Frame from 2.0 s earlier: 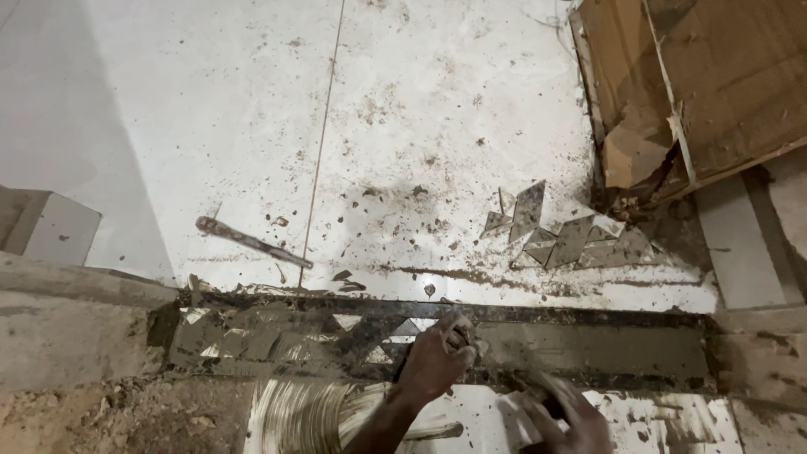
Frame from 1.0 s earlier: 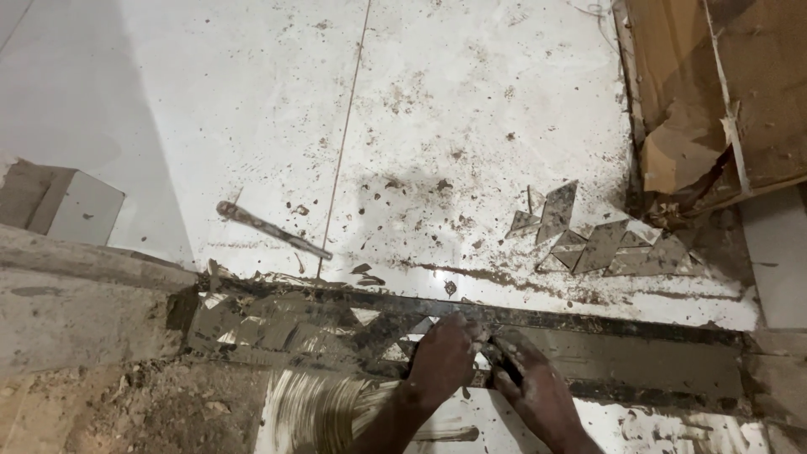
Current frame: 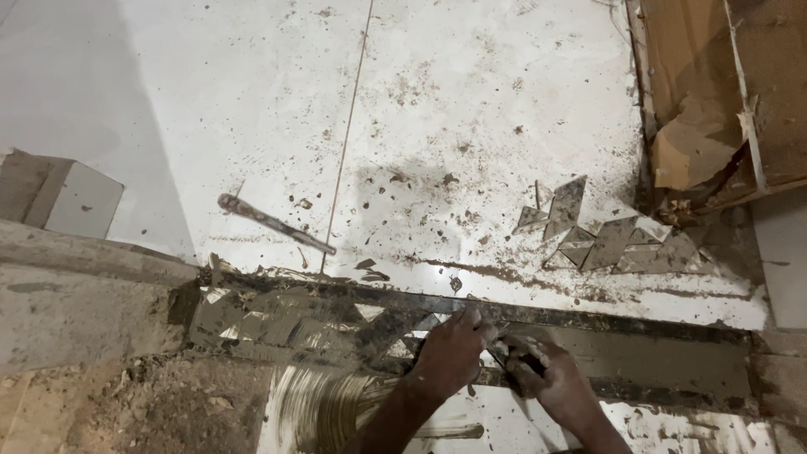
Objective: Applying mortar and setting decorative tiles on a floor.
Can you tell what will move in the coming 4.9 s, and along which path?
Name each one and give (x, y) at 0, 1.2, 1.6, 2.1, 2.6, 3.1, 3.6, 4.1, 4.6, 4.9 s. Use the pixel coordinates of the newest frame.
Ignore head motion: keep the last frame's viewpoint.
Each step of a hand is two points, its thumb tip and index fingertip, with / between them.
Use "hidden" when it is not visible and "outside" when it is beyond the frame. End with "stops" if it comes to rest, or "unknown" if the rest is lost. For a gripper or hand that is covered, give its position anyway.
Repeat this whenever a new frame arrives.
left hand: (470, 348)/(491, 333) (472, 354)/(482, 330) (488, 332)/(498, 331) (498, 328)/(501, 327) (483, 350)/(490, 338) (484, 357)/(497, 337) (476, 345)/(489, 332) (492, 348)/(485, 340) (498, 345)/(478, 335) (489, 348)/(488, 339)
right hand: (508, 366)/(514, 337) (510, 375)/(516, 336) (508, 367)/(507, 347) (523, 359)/(519, 347) (527, 364)/(521, 357) (532, 367)/(526, 355) (527, 364)/(519, 357) (526, 355)/(520, 350) stops

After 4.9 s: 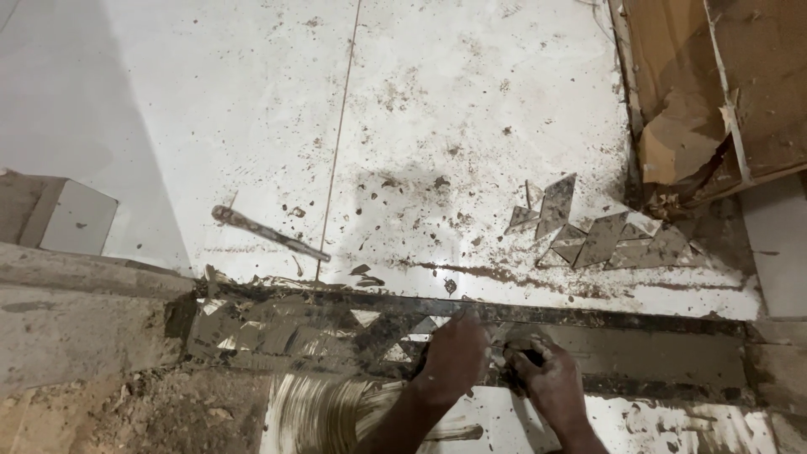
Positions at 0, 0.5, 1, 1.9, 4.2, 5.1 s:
large parallelogram tile piece: (555, 207) (555, 207) (555, 207) (555, 207) (559, 348) (545, 345)
right hand: (518, 356)/(511, 348) (515, 358)/(518, 345) (500, 359)/(514, 339) (528, 325)/(532, 320) (583, 353)/(608, 319) (560, 344)/(591, 319)

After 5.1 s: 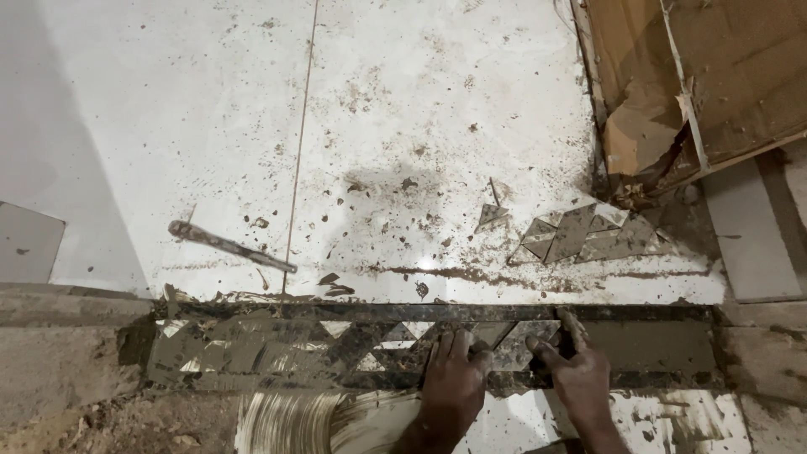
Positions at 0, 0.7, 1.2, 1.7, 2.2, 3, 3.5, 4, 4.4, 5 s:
left hand: (486, 361)/(480, 355) (482, 377)/(488, 363) (496, 361)/(493, 356) (502, 360)/(497, 349) (478, 367)/(477, 342) (464, 367)/(478, 345) (455, 361)/(460, 343) (457, 359)/(460, 339) (453, 357)/(458, 337) (431, 368)/(428, 349)
right hand: (535, 344)/(565, 315) (530, 337)/(557, 320) (536, 331)/(561, 319) (529, 342)/(553, 347) (524, 356)/(541, 350) (516, 357)/(533, 354) (487, 360)/(491, 345) (484, 359)/(497, 343) (484, 360)/(494, 345) (496, 242)/(493, 218)

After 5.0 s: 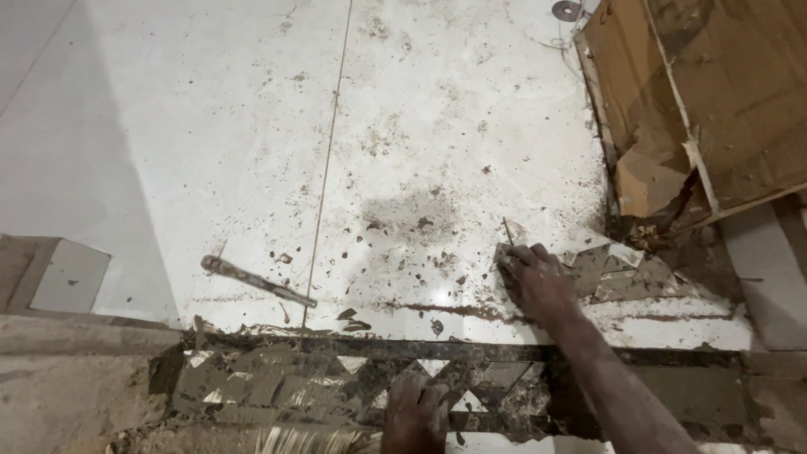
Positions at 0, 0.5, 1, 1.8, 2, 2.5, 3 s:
small white triangular tile: (507, 271) (492, 312) (489, 372) (498, 378) (498, 380) (495, 381) (500, 385)
left hand: (445, 408)/(441, 388) (436, 404)/(432, 386) (470, 390)/(469, 377) (478, 390)/(486, 367) (481, 390)/(488, 368) (482, 383)/(478, 360) (478, 380)/(482, 368)
right hand: (508, 280)/(505, 256) (499, 326)/(504, 306) (512, 402)/(492, 370) (513, 381)/(518, 354) (511, 378)/(512, 364) (513, 383)/(523, 360) (529, 365)/(537, 352)

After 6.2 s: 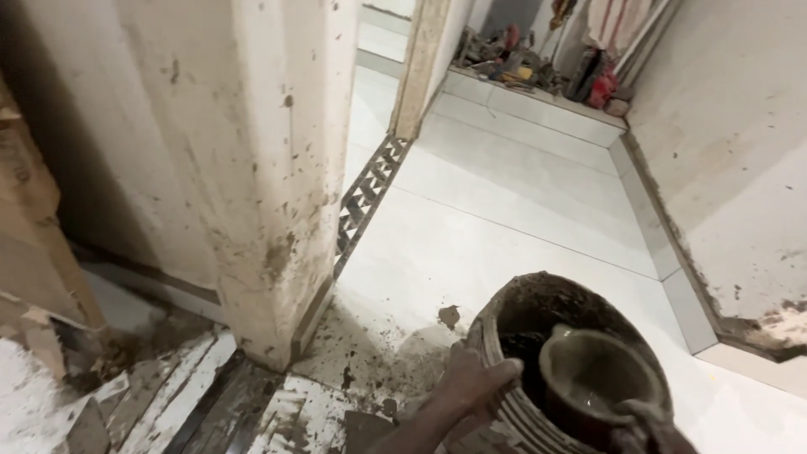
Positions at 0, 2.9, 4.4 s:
mortar-stained red mug: (603, 382) outside outside
right hand: (638, 427)/(641, 405) outside outside

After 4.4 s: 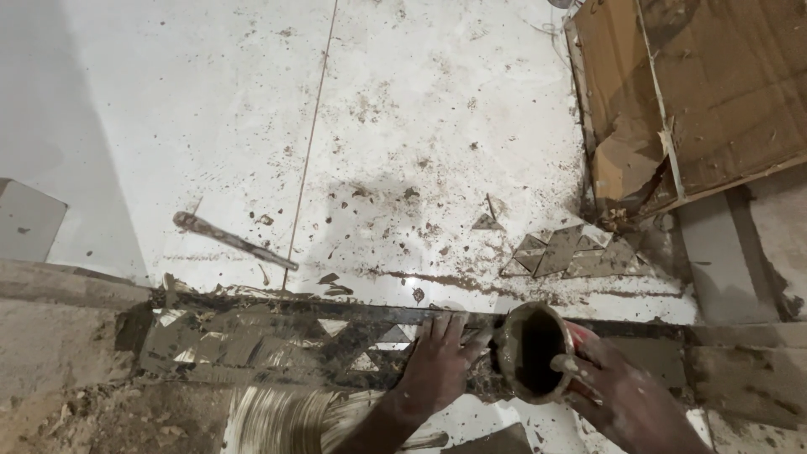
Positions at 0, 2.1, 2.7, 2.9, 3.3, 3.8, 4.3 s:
small grey triangular tile: (484, 223) (497, 333) (480, 330) (480, 333) (487, 337) stops
left hand: (455, 356)/(490, 332) (475, 344)/(486, 328) (460, 333)/(463, 316) (469, 334)/(474, 319) (477, 343)/(476, 322) (484, 340)/(481, 319) (482, 341)/(482, 311)
right hand: (587, 371)/(564, 327) (511, 377)/(509, 359) (501, 356)/(505, 339) (500, 353)/(505, 338) (503, 348)/(505, 335) (505, 352)/(515, 341) (504, 357)/(514, 344)

